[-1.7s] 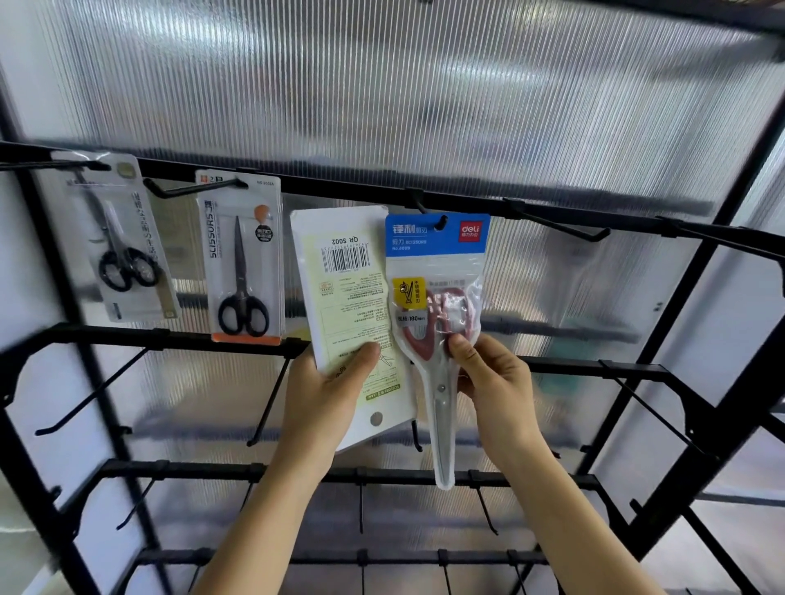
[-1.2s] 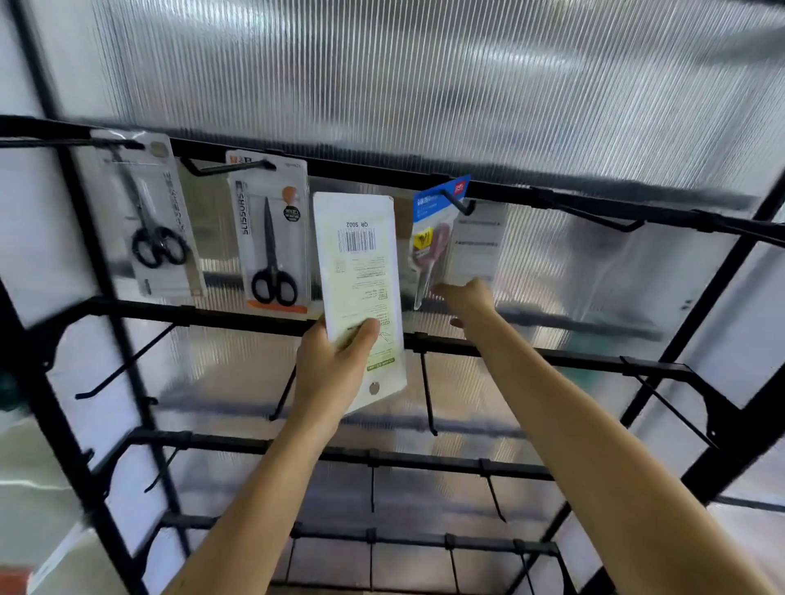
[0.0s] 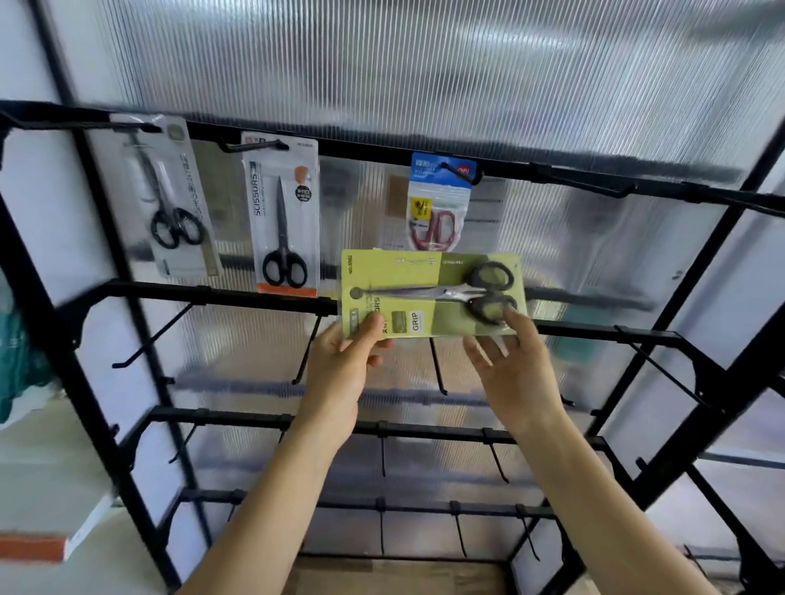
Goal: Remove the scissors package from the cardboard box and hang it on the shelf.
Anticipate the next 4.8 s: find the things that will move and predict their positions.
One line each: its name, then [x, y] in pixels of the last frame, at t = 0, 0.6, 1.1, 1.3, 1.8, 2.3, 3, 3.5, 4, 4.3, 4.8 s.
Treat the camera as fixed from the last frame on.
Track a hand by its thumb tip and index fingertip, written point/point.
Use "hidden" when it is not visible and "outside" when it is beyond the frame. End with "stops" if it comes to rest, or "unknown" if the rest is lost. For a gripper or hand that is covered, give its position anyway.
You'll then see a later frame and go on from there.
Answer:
black scissors on green card: [432, 293] [381, 345] [567, 298] [600, 289] [599, 293] [529, 223] [523, 259] stops
left hand: [381, 315]/[384, 315] [346, 266]/[376, 275] [562, 270]/[563, 301] [585, 265]/[592, 283] [553, 270]/[576, 267] [507, 277]/[517, 269] outside outside outside outside outside
right hand: [493, 308]/[494, 293] [395, 355]/[383, 341] [593, 299]/[618, 262] [631, 284]/[665, 246] [631, 286]/[664, 249] [543, 259]/[576, 244] outside outside outside outside outside

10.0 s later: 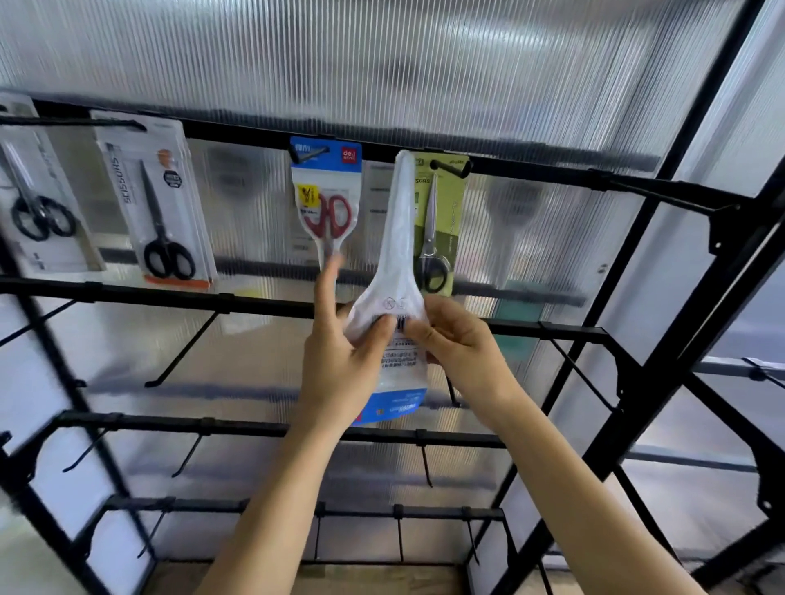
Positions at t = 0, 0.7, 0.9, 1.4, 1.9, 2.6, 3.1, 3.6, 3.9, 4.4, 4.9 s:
red scissors in blue-topped pouch: [391, 307] [401, 317] [363, 317] [274, 250] [257, 248] [268, 252] [313, 216] [328, 219] stops
left hand: [396, 314]/[356, 252] [345, 331]/[351, 282] [350, 337]/[355, 318] [254, 280]/[266, 280] [223, 283]/[245, 277] [232, 285]/[255, 278] [231, 286]/[245, 280] [484, 413]/[494, 414] outside outside outside
right hand: [405, 319]/[396, 305] [418, 329]/[417, 318] [382, 325]/[382, 313] [304, 240]/[304, 249] [295, 226]/[328, 187] [299, 218]/[346, 160] [330, 200]/[351, 174] [491, 402]/[481, 386] outside outside outside

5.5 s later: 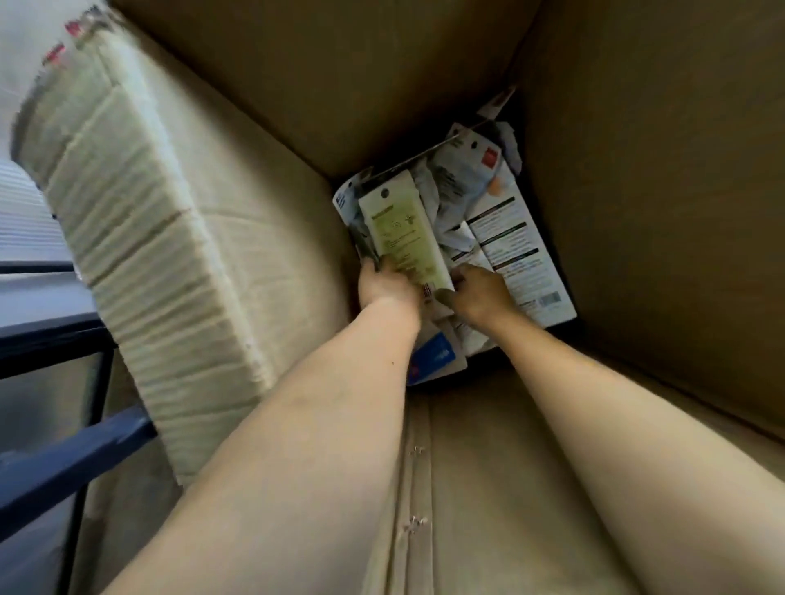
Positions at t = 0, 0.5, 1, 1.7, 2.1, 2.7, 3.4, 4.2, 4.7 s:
red scissors in blue-topped pouch: [428, 350] [464, 339] hidden hidden hidden hidden hidden hidden hidden
black scissors on green card: [406, 239] [447, 248] hidden hidden hidden hidden hidden hidden hidden
left hand: [406, 305]/[412, 267] [438, 297]/[452, 281] unknown
right hand: [436, 286]/[444, 277] [493, 268]/[488, 261] unknown

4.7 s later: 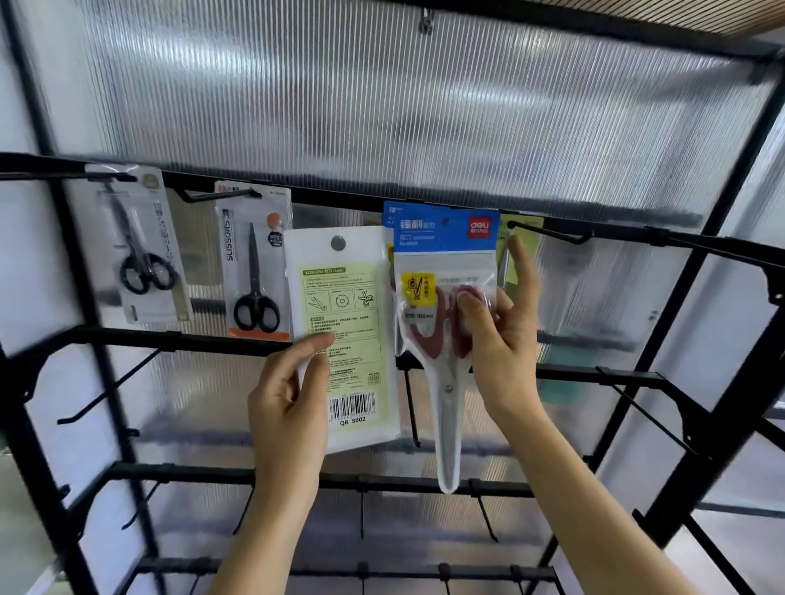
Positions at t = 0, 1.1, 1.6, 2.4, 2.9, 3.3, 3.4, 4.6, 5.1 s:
red scissors in blue-topped pouch: [444, 321] [440, 318] [441, 322] [409, 272] stops
black scissors on green card: [343, 337] [350, 323] [352, 324] [328, 317] [373, 319] [396, 373] [377, 381] [481, 311] [603, 342]
left hand: [325, 353]/[336, 334] [328, 337]/[344, 321] [331, 339]/[346, 321] [309, 331]/[324, 313] [325, 336]/[311, 330] [338, 359]/[341, 358] [317, 356]/[339, 352] [479, 371]/[478, 360] [502, 345]/[527, 365]
right hand: [464, 293]/[504, 235] [451, 287]/[460, 219] [457, 289]/[463, 221] [425, 259]/[429, 219] [401, 326]/[370, 342] [439, 324]/[402, 314] [394, 364]/[401, 337] [507, 312]/[498, 335] [626, 332]/[608, 337]

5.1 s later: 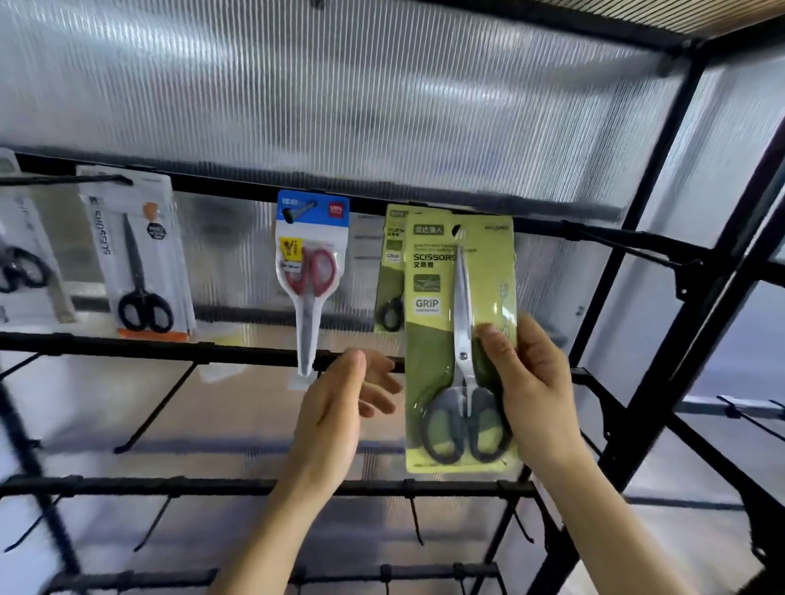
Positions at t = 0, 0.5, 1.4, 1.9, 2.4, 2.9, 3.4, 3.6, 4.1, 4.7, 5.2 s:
black scissors on green card: [461, 343] [468, 340] [413, 271] [413, 271] hidden hidden hidden hidden hidden hidden hidden
left hand: [360, 348]/[396, 369] [383, 365]/[392, 371] [372, 347]/[383, 343] [547, 430]/[555, 429] outside outside outside outside outside outside outside
right hand: [487, 332]/[474, 338] [482, 315]/[471, 323] [439, 303]/[450, 287] [581, 420]/[574, 406] outside outside outside outside outside outside outside

